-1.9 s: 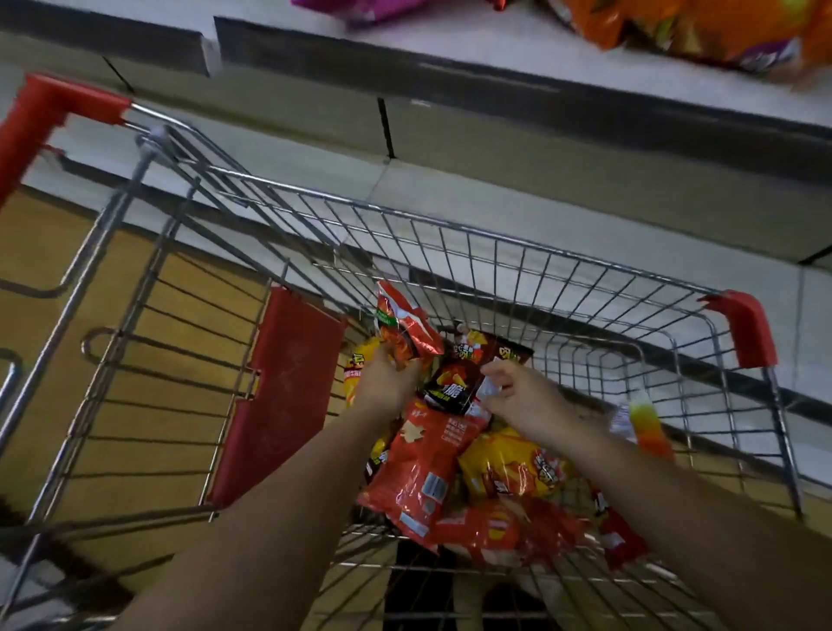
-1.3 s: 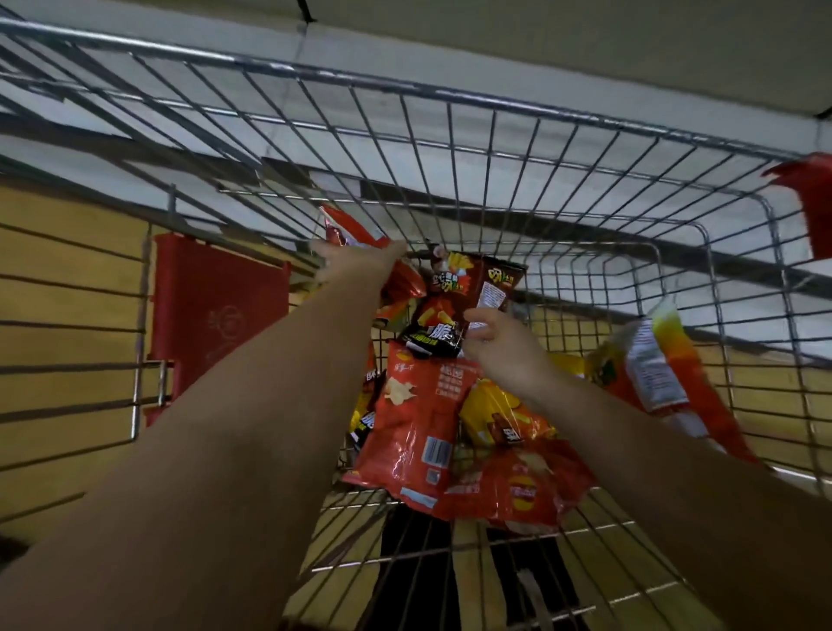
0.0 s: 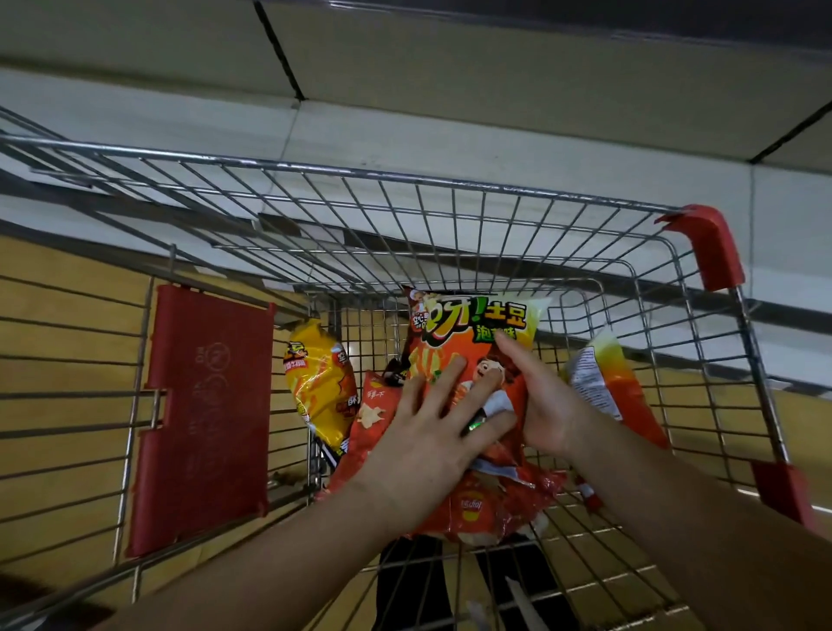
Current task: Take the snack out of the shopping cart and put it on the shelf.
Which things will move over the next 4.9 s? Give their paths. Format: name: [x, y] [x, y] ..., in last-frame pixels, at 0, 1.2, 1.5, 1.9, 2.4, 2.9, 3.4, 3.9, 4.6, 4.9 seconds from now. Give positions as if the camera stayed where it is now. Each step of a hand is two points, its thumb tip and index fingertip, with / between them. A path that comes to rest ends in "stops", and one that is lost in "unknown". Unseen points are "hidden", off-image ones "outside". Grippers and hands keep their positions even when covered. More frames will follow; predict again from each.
orange and pale green potato snack bag: [471, 364] [356, 365] [366, 357] [355, 332] [407, 321] [403, 325] [362, 277] hidden hidden hidden
dark red potato stick bag: hidden [452, 322] [455, 324] [485, 322] [484, 345] [465, 353] [482, 304] outside hidden hidden
left hand: [431, 499]/[496, 415] [379, 344]/[339, 328] [386, 334]/[345, 317] [378, 322]/[322, 295] [441, 327]/[370, 276] [429, 341]/[363, 278] [410, 274]/[282, 196] unknown
right hand: [486, 334]/[454, 361] [404, 336]/[458, 319] [430, 337]/[471, 313] [490, 332]/[507, 313] [504, 344]/[481, 341] [436, 341]/[478, 325] [471, 304]/[497, 266] unknown

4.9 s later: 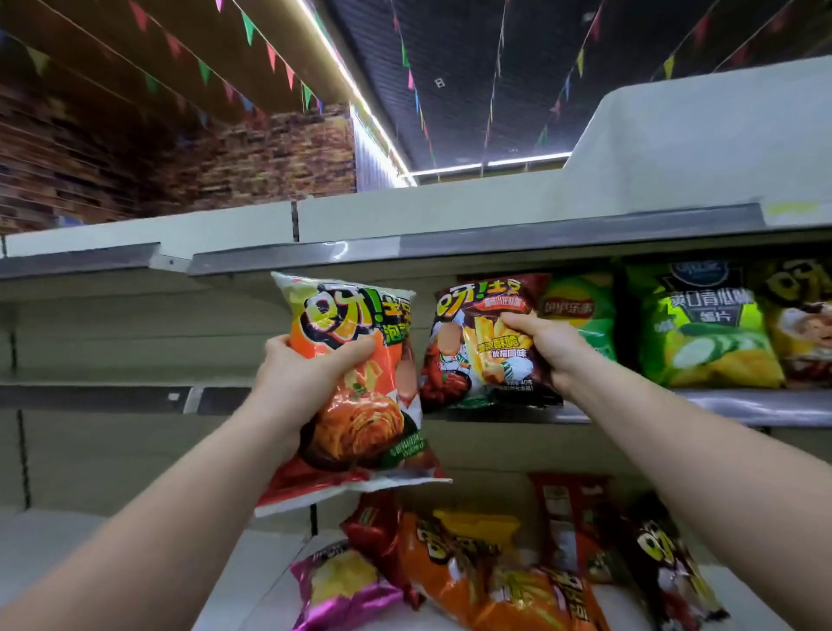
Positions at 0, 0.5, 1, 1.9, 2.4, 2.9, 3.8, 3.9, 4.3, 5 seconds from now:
orange and pale green potato snack bag: [354, 388] [389, 358] [402, 362] [472, 332] [487, 329] [488, 329] [467, 402] hidden hidden hidden
dark red potato stick bag: [487, 345] [481, 325] [479, 323] hidden hidden hidden hidden hidden hidden hidden
left hand: [390, 336]/[332, 337] [409, 314]/[387, 327] [416, 325]/[403, 331] [472, 304]/[457, 308] [481, 305]/[452, 309] [478, 301]/[444, 300] outside outside outside outside
right hand: [491, 322]/[494, 329] [472, 317]/[474, 318] [460, 330]/[474, 290] [528, 360]/[519, 349] [511, 335]/[510, 301] [518, 340]/[512, 307] outside outside outside outside

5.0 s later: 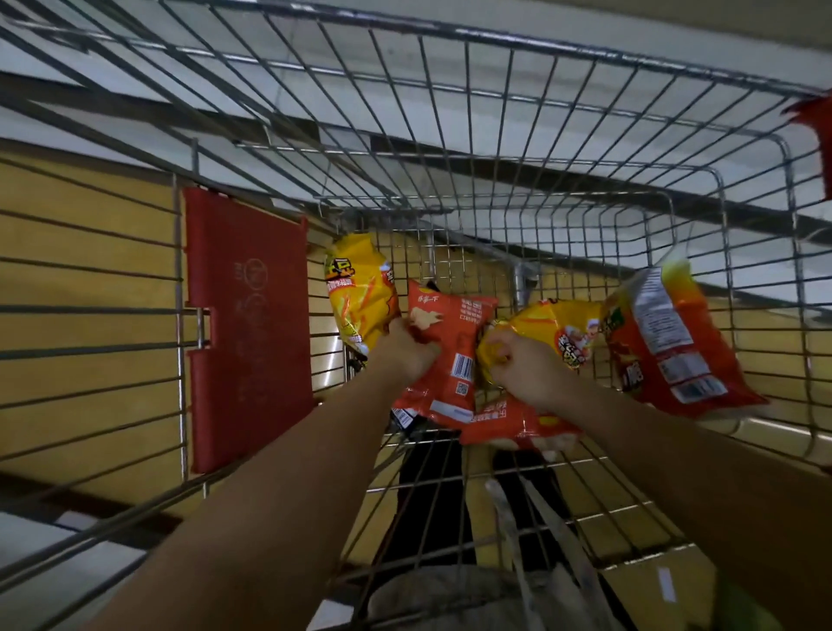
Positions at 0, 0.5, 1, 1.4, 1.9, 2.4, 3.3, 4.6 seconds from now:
red Lay's chip bag: [442, 354] [446, 348] [466, 345] [519, 334] [522, 339] [458, 331] [439, 337] [437, 306]
yellow potato stick bag: [549, 336] [549, 336] [549, 336] [549, 336] [549, 336] [541, 338] [522, 339] [510, 312]
left hand: [442, 340]/[403, 324] [459, 327]/[417, 312] [460, 309]/[457, 329] [494, 306]/[500, 296] [510, 307]/[504, 324] [456, 310]/[432, 314] [437, 315]/[416, 315] [442, 286]/[408, 278]
right hand: [491, 364]/[484, 335] [470, 363]/[472, 324] [480, 330]/[484, 289] [503, 309]/[498, 326] [528, 343]/[509, 330] [559, 318]/[564, 282] [548, 300]/[550, 287] [485, 282]/[520, 288]

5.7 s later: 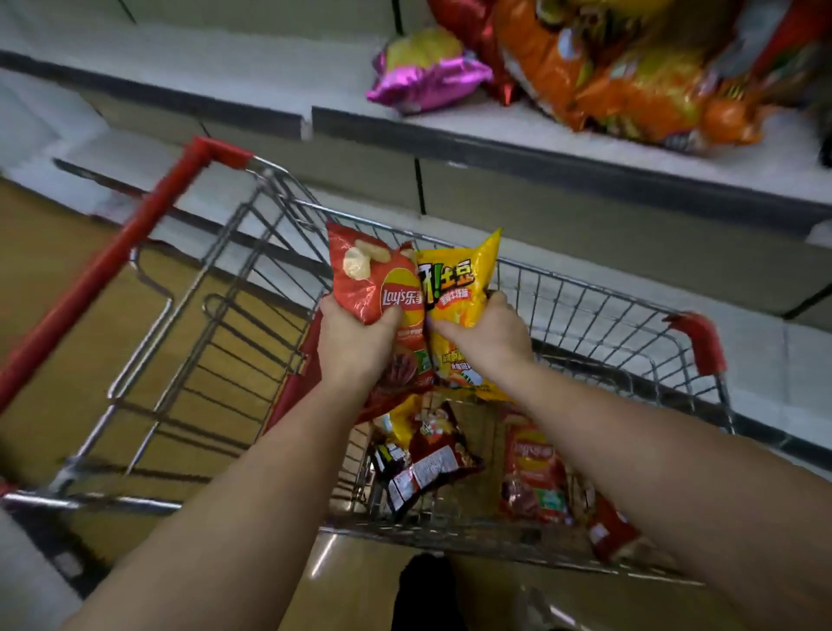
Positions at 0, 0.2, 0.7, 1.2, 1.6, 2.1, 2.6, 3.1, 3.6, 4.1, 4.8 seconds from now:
red Lay's chip bag: [383, 319] [359, 256] outside outside outside outside outside outside outside outside outside
yellow potato stick bag: [459, 316] [447, 244] outside hidden hidden outside outside outside outside outside hidden
left hand: [399, 298]/[352, 292] [367, 230]/[311, 226] outside unknown
right hand: [430, 313]/[479, 301] [417, 243]/[471, 219] outside unknown

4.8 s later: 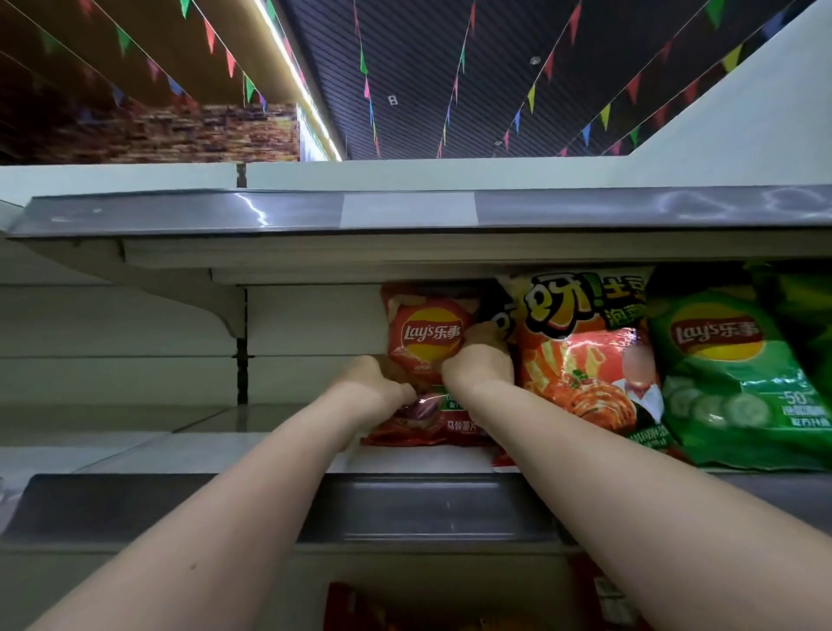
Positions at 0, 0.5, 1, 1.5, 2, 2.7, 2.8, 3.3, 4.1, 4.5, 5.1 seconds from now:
red Lay's chip bag: [429, 364] [432, 361] [415, 355] stops
left hand: [416, 389]/[405, 390] [423, 393]/[406, 385] [410, 379]/[406, 360] outside unknown
right hand: [444, 354]/[473, 332] [437, 358]/[471, 336] [422, 406]/[423, 361] outside unknown

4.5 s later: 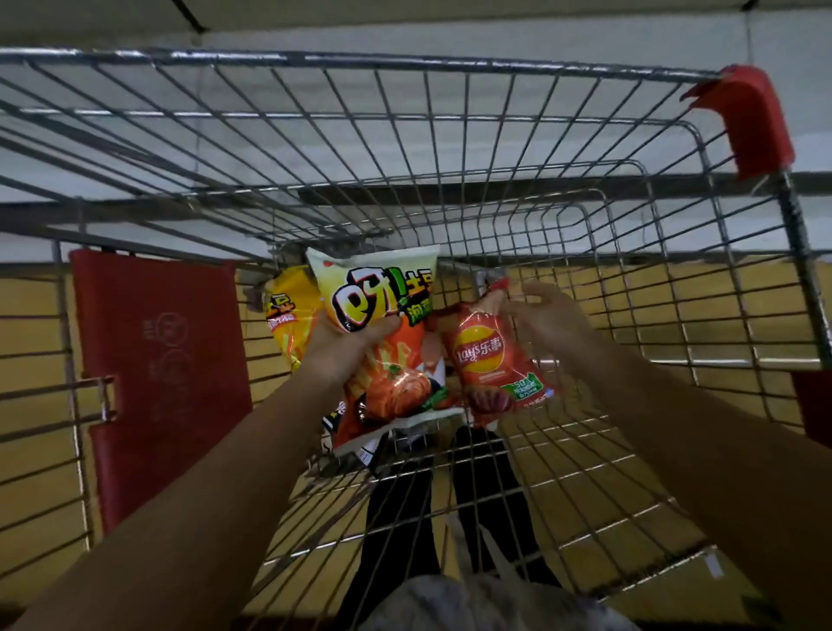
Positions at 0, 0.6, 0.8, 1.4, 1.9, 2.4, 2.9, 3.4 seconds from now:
orange and pale green potato snack bag: [386, 349] [347, 370] [345, 370] [170, 298] hidden hidden hidden hidden
red Lay's chip bag: [491, 358] [484, 360] [487, 338] [443, 248] hidden hidden hidden hidden
left hand: [404, 320]/[366, 302] [376, 336]/[340, 320] [372, 337]/[335, 319] [292, 231]/[231, 183] unknown
right hand: [497, 299]/[509, 286] [465, 359]/[474, 345] [468, 333]/[484, 324] [399, 264]/[438, 207] unknown

